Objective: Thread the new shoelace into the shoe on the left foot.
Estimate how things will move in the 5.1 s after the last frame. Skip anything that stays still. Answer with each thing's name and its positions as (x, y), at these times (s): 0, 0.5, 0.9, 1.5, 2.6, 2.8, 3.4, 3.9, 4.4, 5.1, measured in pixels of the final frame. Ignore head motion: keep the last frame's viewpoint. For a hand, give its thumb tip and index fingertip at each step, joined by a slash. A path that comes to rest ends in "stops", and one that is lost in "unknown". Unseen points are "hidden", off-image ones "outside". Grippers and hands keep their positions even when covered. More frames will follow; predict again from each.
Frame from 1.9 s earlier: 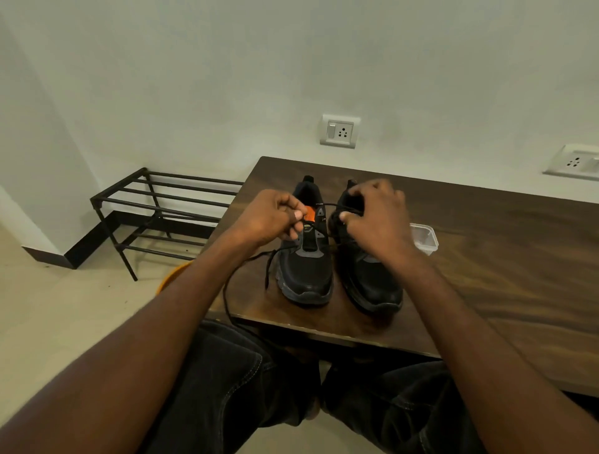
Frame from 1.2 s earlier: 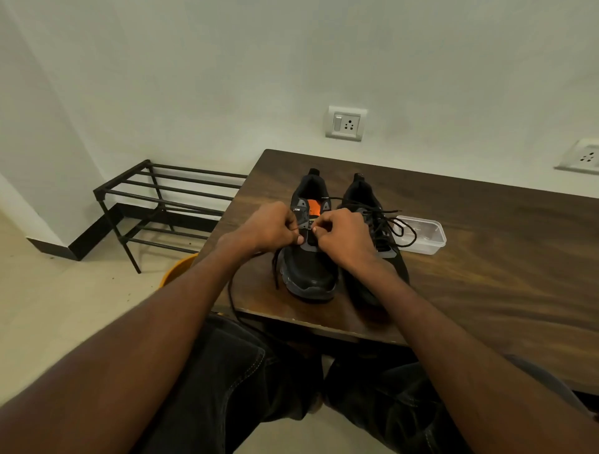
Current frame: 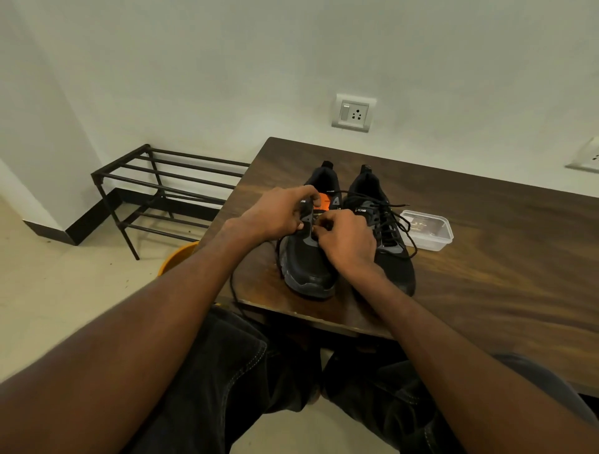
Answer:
loose black shoelace: (314, 225) (310, 226) (292, 221) (295, 235) (286, 231) (287, 234) (331, 202) (343, 199) (340, 206) (324, 215)
left hand: (301, 223)/(317, 200) (302, 224)/(304, 225) (294, 175)/(291, 178) (307, 230)/(302, 228) (291, 223)/(293, 225) (289, 227)/(286, 230) (337, 168)/(341, 169) (351, 202)/(345, 191) (343, 210)/(341, 207) (314, 219)/(314, 221)
right hand: (317, 225)/(315, 219) (307, 236)/(309, 224) (304, 241)/(318, 211) (305, 241)/(319, 212) (293, 247)/(294, 235) (294, 237)/(311, 242) (363, 187)/(356, 183) (355, 197)/(355, 195) (351, 202)/(345, 200) (355, 203)/(351, 203)

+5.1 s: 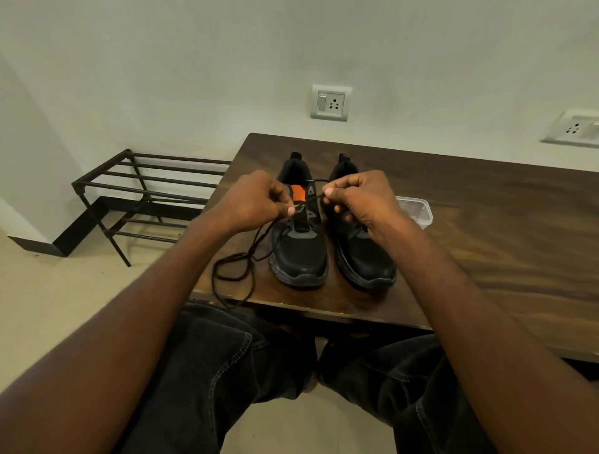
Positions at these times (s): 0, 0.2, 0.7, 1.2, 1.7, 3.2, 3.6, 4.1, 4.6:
loose black shoelace: (301, 206) (306, 204) (298, 208) (305, 212) (307, 216) (307, 216) (315, 213) stops
left hand: (292, 210)/(292, 212) (303, 199)/(304, 197) (296, 202)/(297, 203) (302, 215)/(307, 210) (301, 213)/(306, 209) (297, 216)/(302, 217) (279, 213)/(296, 210) (280, 218)/(295, 219) (280, 221)/(295, 218)
right hand: (331, 191)/(327, 192) (319, 195)/(316, 192) (309, 198)/(316, 205) (314, 206)/(320, 216) (312, 205)/(318, 215) (310, 216)/(316, 221) (358, 188)/(350, 193) (339, 191)/(338, 192) (335, 199)/(336, 200)

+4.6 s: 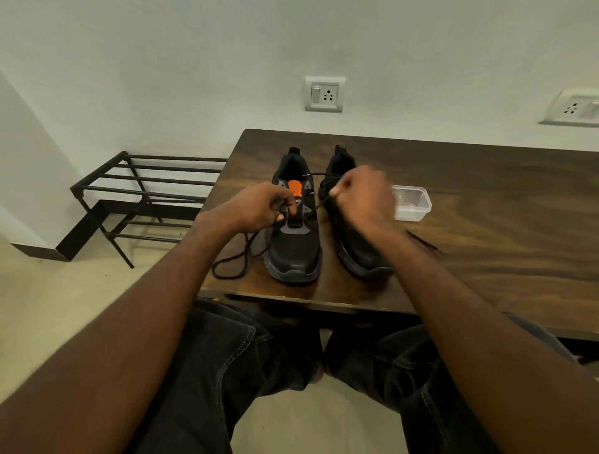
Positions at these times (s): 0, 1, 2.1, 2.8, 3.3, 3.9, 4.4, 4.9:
loose black shoelace: (316, 207) (317, 208) (305, 210) (314, 175) (295, 196) stops
left hand: (279, 215)/(294, 211) (275, 215)/(292, 212) (279, 212)/(287, 192) (285, 136)/(318, 151) (279, 172)/(284, 170) (288, 182)/(289, 179) (294, 181)/(293, 181) (278, 195)/(296, 188)
right hand: (333, 191)/(333, 191) (364, 179)/(365, 175) (317, 210)/(306, 204) (317, 145)/(308, 135) (380, 194)/(384, 188) (330, 195)/(335, 181) (302, 201)/(304, 176) (306, 194)/(299, 192)

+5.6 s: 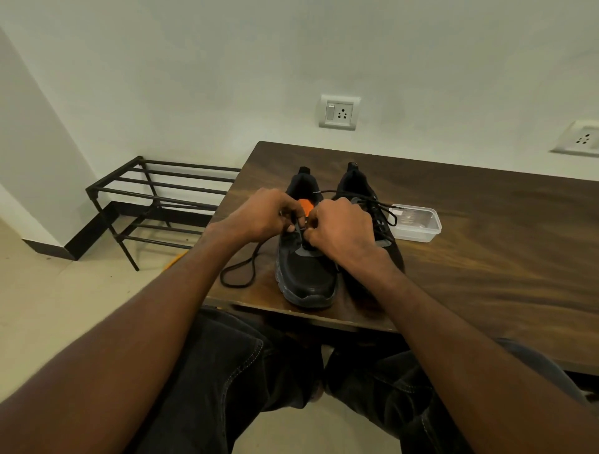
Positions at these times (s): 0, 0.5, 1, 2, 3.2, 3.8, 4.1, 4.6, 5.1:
loose black shoelace: (305, 225) (300, 229) (299, 228) (292, 230) (275, 231) (284, 220) (286, 222) (273, 223) (273, 228)
left hand: (290, 225)/(303, 222) (287, 227)/(297, 225) (285, 226)/(294, 216) (290, 235)/(287, 232) (288, 212)/(287, 214) (293, 201)/(288, 202) (298, 220)/(297, 220) (286, 203)/(283, 207) (283, 223)/(271, 219)
right hand: (306, 228)/(312, 224) (302, 231)/(297, 228) (302, 229)/(297, 225) (294, 249)/(305, 215) (297, 251)/(304, 215) (298, 251)/(305, 214) (299, 252)/(306, 216) (288, 249)/(288, 226) (294, 231)/(304, 229)

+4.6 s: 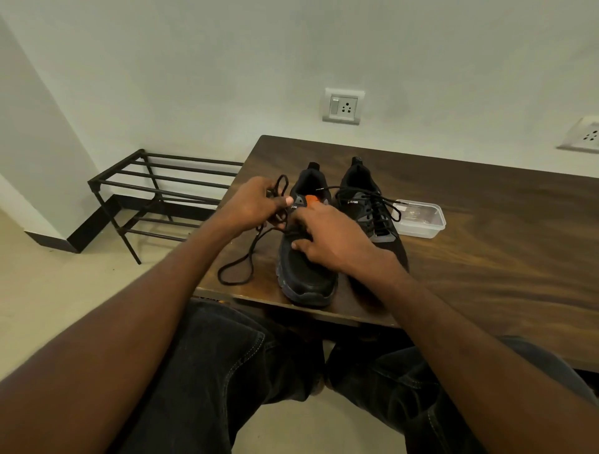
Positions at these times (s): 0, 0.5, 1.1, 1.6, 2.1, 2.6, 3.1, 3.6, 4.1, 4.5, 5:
loose black shoelace: (277, 217) (277, 222) (329, 188) (331, 202) (325, 207) (309, 220) (319, 222) (320, 223) (327, 224) (337, 220) (339, 217)
left hand: (290, 198)/(286, 201) (286, 217)/(275, 214) (328, 189)/(324, 206) (326, 204)/(328, 210) (320, 205)/(321, 209) (309, 214)/(309, 218) (315, 218)/(318, 225) (320, 221)/(320, 225) (314, 214)/(319, 207) (305, 214)/(313, 217) (307, 214)/(314, 217)
right hand: (291, 243)/(292, 220) (298, 225)/(308, 224) (364, 181)/(361, 172) (348, 193)/(345, 192) (331, 195)/(331, 195) (316, 210)/(331, 221) (326, 211)/(334, 219) (323, 212)/(332, 221) (333, 225)/(331, 227) (391, 185)/(391, 169) (410, 177)/(405, 169)

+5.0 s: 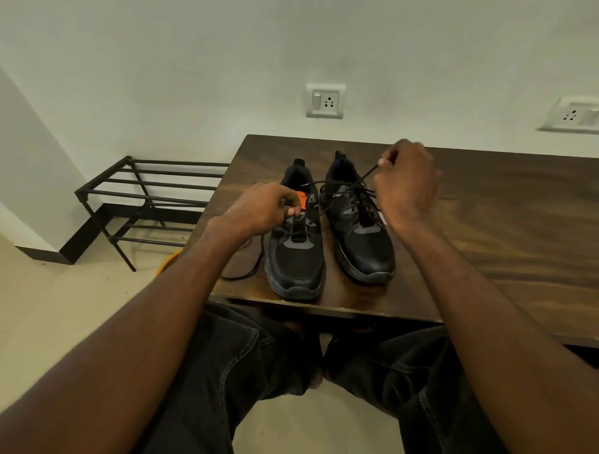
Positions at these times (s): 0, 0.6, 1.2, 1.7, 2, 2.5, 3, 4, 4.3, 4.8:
loose black shoelace: (323, 211) (316, 216) (308, 218) (309, 186) (318, 189) (307, 189) (299, 201) (293, 212) (290, 215) (267, 211)
left hand: (292, 210)/(299, 212) (293, 214)/(301, 215) (287, 221)/(294, 202) (295, 150)/(315, 185) (308, 167)/(317, 187) (301, 184)/(300, 185) (283, 193)/(299, 190) (280, 213)/(288, 193) (285, 218)/(284, 213) (274, 182)/(274, 183)
right hand: (390, 166)/(384, 160) (331, 207)/(330, 200) (324, 217)/(327, 209) (307, 173)/(299, 181) (339, 171)/(336, 176) (316, 193)/(312, 195) (304, 200)/(301, 196) (295, 210)/(290, 208) (294, 212)/(288, 209) (288, 231)/(299, 193)

